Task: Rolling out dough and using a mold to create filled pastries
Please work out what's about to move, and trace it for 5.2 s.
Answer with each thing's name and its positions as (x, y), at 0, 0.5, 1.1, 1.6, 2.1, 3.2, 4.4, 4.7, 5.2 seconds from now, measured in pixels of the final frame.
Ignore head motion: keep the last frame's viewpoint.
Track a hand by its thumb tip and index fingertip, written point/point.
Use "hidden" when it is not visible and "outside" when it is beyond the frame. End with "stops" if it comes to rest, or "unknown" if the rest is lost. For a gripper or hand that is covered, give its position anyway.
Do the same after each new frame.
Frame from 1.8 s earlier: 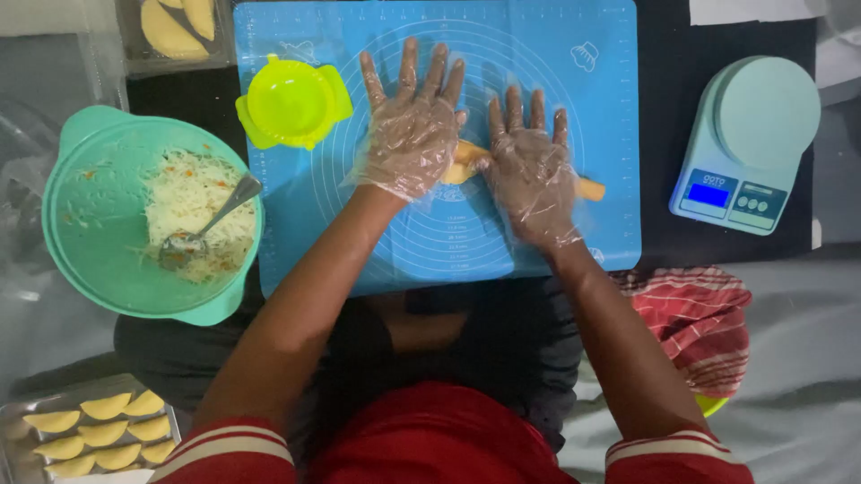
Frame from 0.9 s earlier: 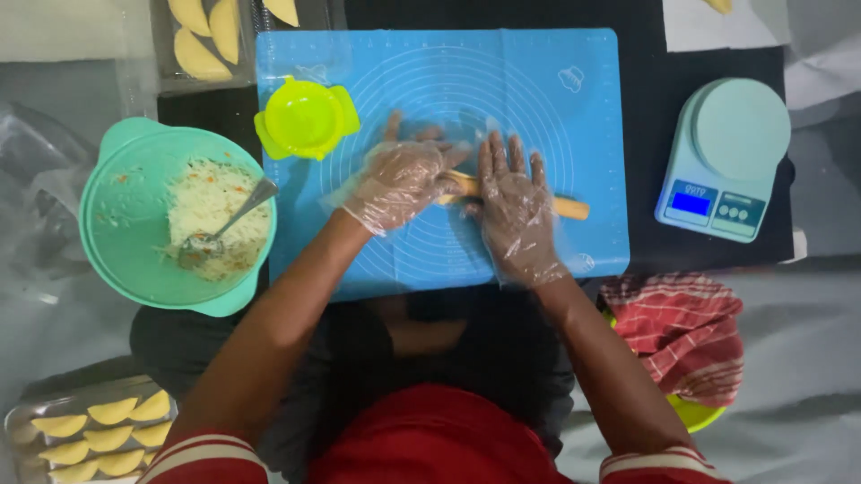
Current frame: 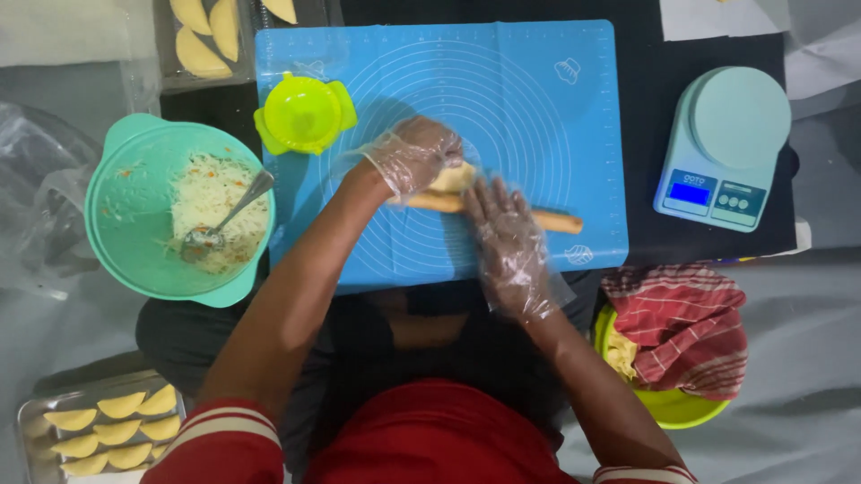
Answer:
wooden rolling pin: (487, 210) (560, 256) (508, 185) (494, 155) (493, 152) (494, 127) (487, 186) (488, 195) (489, 208)
left hand: (456, 159)/(442, 174) (458, 161)/(460, 161) (429, 133)/(425, 98) (489, 145)/(453, 65) (443, 112)/(438, 55) (446, 65)/(417, 15) (444, 150)/(436, 104) (443, 164)/(441, 118) (434, 190)/(437, 148)
right hand: (477, 228)/(464, 189) (560, 273)/(564, 237) (494, 198)/(486, 163) (458, 139)/(457, 97) (491, 124)/(487, 73) (472, 67)/(510, 16) (487, 195)/(468, 163) (491, 211)/(468, 174) (481, 227)/(458, 199)

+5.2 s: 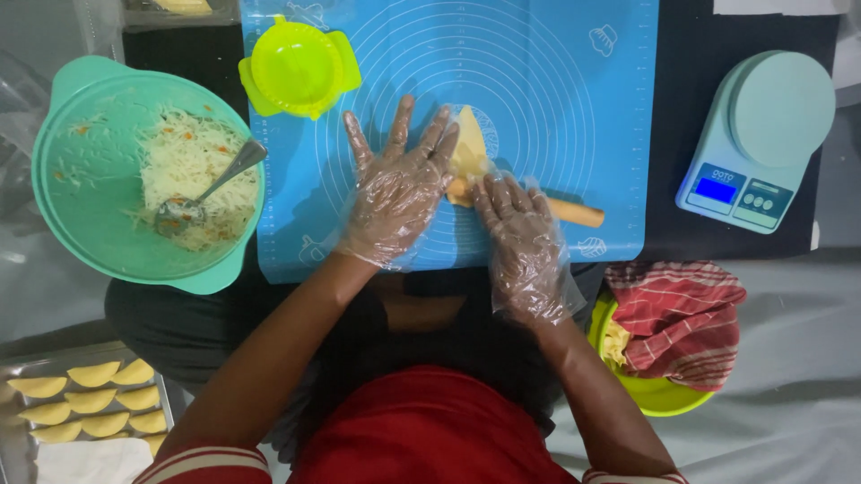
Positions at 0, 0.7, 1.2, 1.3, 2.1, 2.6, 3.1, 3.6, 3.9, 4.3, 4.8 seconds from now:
wooden rolling pin: (506, 199) (504, 219) (482, 242) (479, 244) (499, 249) (521, 238) (501, 233) (525, 233) (514, 219) (507, 226) (529, 216)
left hand: (446, 173)/(453, 126) (433, 187)/(467, 164) (492, 156)/(509, 102) (507, 151)/(526, 101) (563, 164)/(590, 95) (579, 102)/(571, 15) (540, 131)/(547, 57) (574, 113)/(577, 43) (511, 53)/outside (545, 128)/(531, 35) (616, 100)/(627, 23)
right hand: (495, 219)/(473, 186) (492, 244)/(468, 212) (481, 274)/(492, 235) (473, 275)/(492, 235) (481, 303)/(518, 260) (512, 301)/(534, 252) (496, 292)/(518, 246) (518, 282)/(548, 242) (520, 285)/(535, 239) (506, 283)/(522, 233) (531, 270)/(545, 228)

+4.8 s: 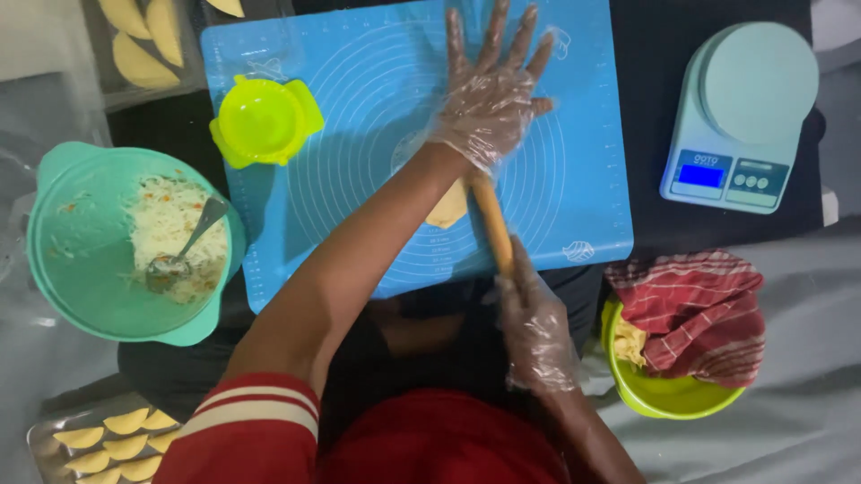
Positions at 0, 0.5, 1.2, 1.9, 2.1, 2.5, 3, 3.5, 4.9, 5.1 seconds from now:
wooden rolling pin: (495, 229) (464, 246) (513, 236) (491, 214) (478, 233) (450, 238) (433, 244) (416, 242) (482, 194) (484, 200)
left hand: (562, 104)/(559, 28) (479, 148)/(458, 70) (584, 130)/(564, 39) (468, 162)/(461, 100) (459, 161)/(470, 102) (425, 147)/(452, 99) (423, 151)/(443, 102) (418, 142)/(425, 110) (414, 225)/(417, 175) (418, 240)/(421, 188)
right hand: (505, 283)/(516, 238) (474, 302)/(484, 249) (510, 281)/(528, 241) (495, 215)/(488, 179) (488, 232)/(470, 201) (470, 264)/(460, 219) (438, 272)/(437, 232) (407, 268)/(416, 274) (463, 205)/(449, 181) (471, 208)/(452, 187)

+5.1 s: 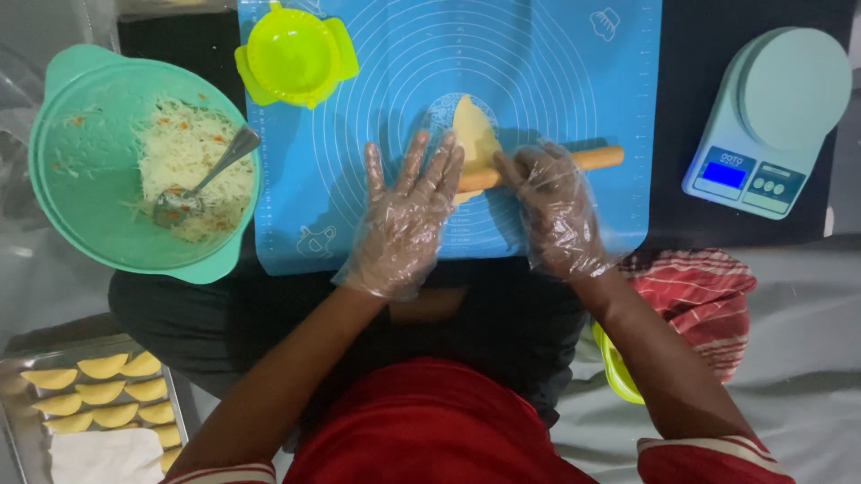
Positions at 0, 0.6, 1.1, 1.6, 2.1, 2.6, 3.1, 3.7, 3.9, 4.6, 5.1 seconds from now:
wooden rolling pin: (522, 169) (522, 199) (485, 226) (447, 229) (414, 214) (396, 219) (432, 219) (389, 205) (382, 200) (413, 202) (388, 198)
left hand: (446, 204)/(460, 149) (442, 239)/(465, 193) (479, 275)/(485, 257) (442, 265)/(448, 271) (402, 253)/(416, 273) (390, 265)/(386, 275) (415, 266)/(426, 285) (391, 260)/(388, 258) (378, 256)/(383, 266) (391, 253)/(402, 281) (377, 262)/(377, 286)
right hand: (505, 177)/(491, 152) (529, 203)/(509, 184) (475, 253)/(492, 223) (461, 140)/(451, 108) (372, 124)/(371, 58) (339, 106)/(351, 24) (434, 107)/(435, 28) (326, 104)/outside (312, 93)/outside (381, 94)/(394, 2) (402, 16)/outside

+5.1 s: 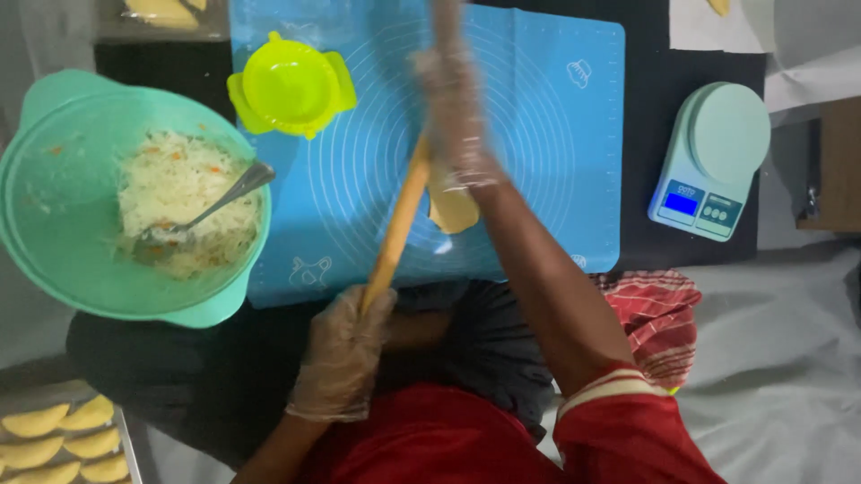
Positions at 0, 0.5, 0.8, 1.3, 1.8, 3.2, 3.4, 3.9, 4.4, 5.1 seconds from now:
wooden rolling pin: (398, 231) (421, 238) (389, 241) (425, 272) (390, 279) (460, 263) (509, 226) (513, 222) (511, 240) (530, 257)
left hand: (389, 295)/(387, 319) (403, 291)/(414, 303) (392, 287)/(390, 294) (421, 330)/(418, 352) (403, 328)/(396, 328) (471, 362)/(465, 353) (491, 252)/(481, 230) (466, 210)/(471, 158) (446, 244)/(467, 195) (448, 302)/(446, 251)
right hand: (419, 62)/outside (388, 130)/(413, 51) (327, 120)/(354, 30) (400, 176)/(433, 90) (311, 168)/(336, 79) (458, 296)/(460, 270) (507, 247)/(509, 224) (504, 243)/(503, 220) (510, 252)/(503, 233) (548, 271)/(535, 252)

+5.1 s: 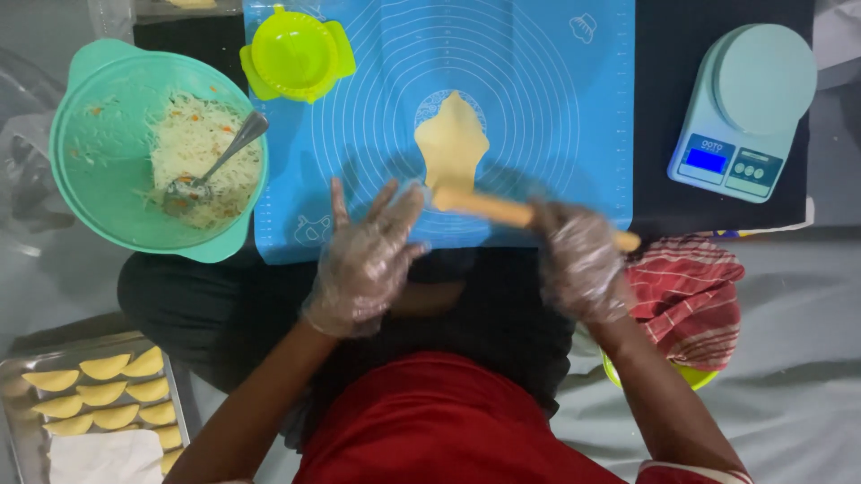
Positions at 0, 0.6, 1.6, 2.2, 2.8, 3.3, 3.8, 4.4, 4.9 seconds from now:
wooden rolling pin: (533, 218) (584, 138) (584, 138) (584, 138) (584, 138) (503, 160) (508, 168) (535, 146) (523, 156)
flattened piece of dough: (451, 148) (451, 148) (443, 127) (463, 136) (468, 129) stops
left hand: (430, 245)/(425, 193) (425, 187)/(434, 186) (438, 162)/(439, 155) (445, 156)/(457, 144) (435, 79)/(429, 69) (476, 77)/(487, 33) (524, 61)/(537, 2) (548, 19)/outside (523, 108)/(524, 1)
right hand: (544, 225)/(531, 207) (486, 187)/(483, 168) (462, 148)/(456, 132) (477, 147)/(478, 138) (552, 91)/(572, 56) (498, 160)/(510, 136) (513, 141)/(513, 106) (537, 144)/(551, 105) (527, 148)/(526, 106)

